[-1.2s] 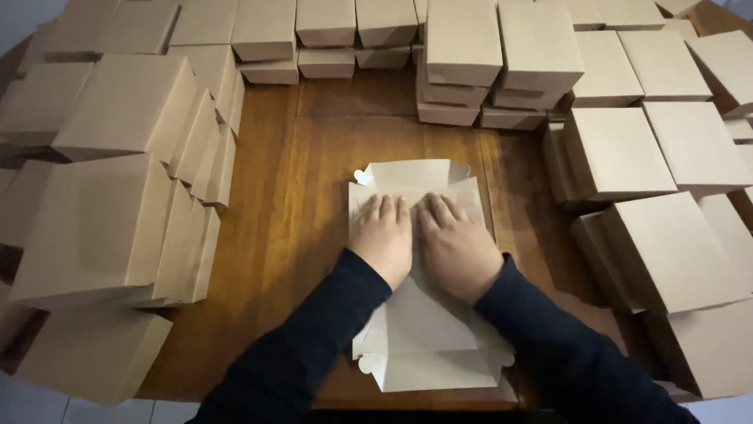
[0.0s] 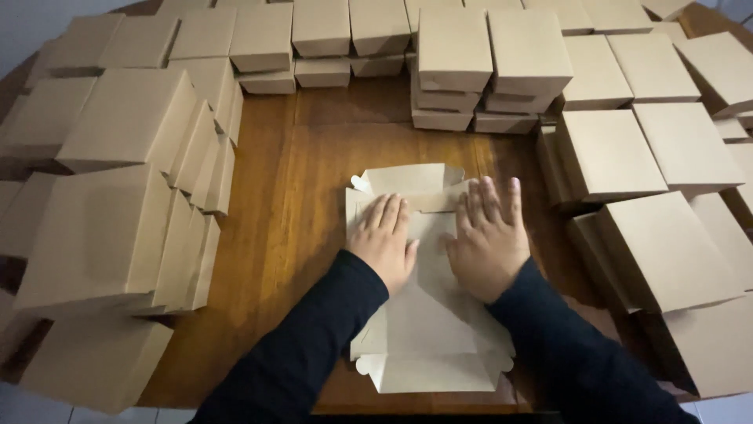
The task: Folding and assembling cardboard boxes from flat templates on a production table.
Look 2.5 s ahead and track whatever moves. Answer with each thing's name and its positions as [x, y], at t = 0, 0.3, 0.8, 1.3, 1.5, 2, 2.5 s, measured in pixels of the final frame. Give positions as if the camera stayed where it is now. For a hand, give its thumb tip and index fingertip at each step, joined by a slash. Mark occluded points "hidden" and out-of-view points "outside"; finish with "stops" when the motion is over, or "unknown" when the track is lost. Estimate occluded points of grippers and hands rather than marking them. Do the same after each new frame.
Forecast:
left hand: [416, 245]/[404, 203] [407, 254]/[397, 207] [408, 249]/[396, 200] [412, 251]/[391, 201] [409, 247]/[396, 201] [414, 249]/[410, 209] [409, 246]/[377, 196]
right hand: [438, 239]/[461, 200] [402, 239]/[403, 198] [414, 236]/[424, 206] [417, 233]/[419, 206] [419, 232]/[430, 199] [414, 238]/[413, 207] [420, 231]/[437, 198]

